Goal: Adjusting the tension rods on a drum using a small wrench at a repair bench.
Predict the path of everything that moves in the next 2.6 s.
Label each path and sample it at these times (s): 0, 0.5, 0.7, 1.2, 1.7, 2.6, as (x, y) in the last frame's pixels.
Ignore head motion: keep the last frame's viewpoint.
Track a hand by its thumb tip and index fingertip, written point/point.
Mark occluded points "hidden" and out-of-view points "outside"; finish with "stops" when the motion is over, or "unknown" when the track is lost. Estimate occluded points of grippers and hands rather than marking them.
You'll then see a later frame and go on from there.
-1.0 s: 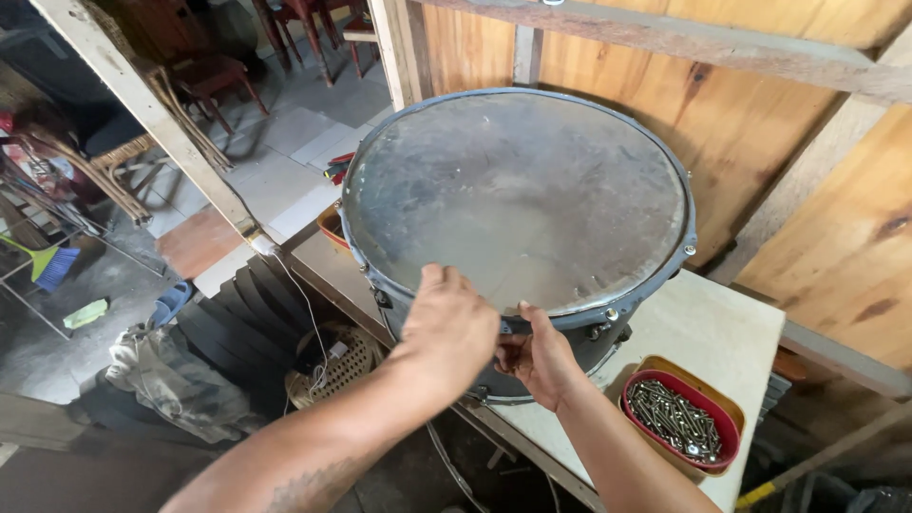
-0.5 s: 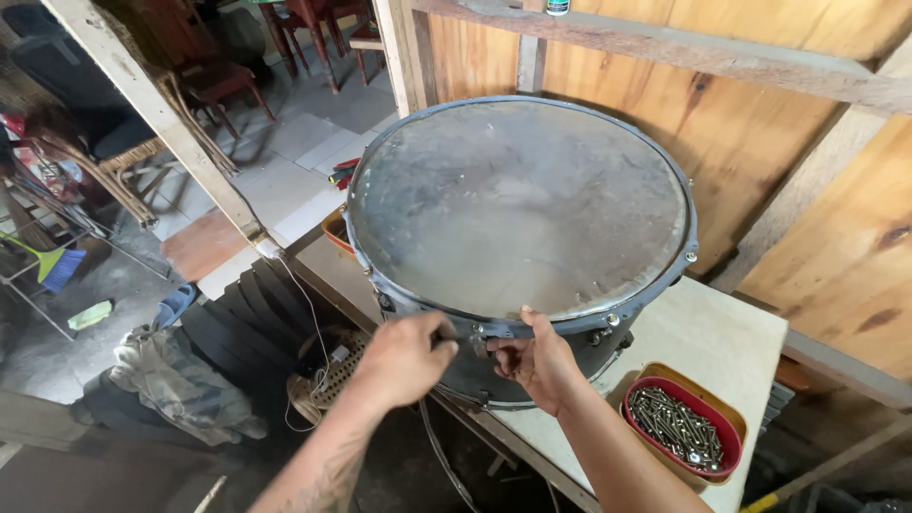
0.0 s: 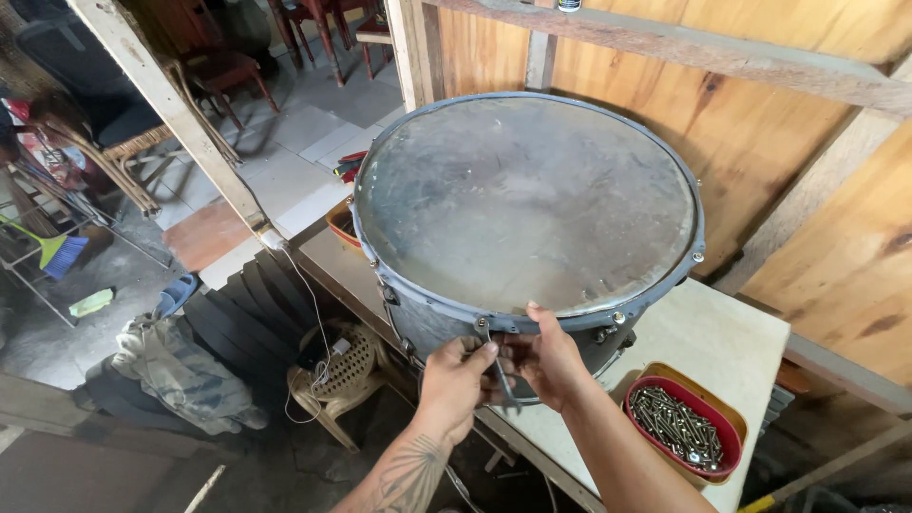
small metal wrench: (500, 370) (520, 349) (512, 363) (522, 350) (451, 329) (497, 368)
left hand: (493, 343)/(498, 352) (508, 330)/(513, 335) (506, 338)/(509, 340) (509, 330)/(511, 336) (465, 348)/(462, 343) (492, 334)/(490, 347)
right hand: (532, 305)/(503, 340) (531, 303)/(534, 339) (532, 303)/(514, 328) (530, 302)/(533, 338) (532, 303)/(492, 337) (530, 303)/(507, 328)

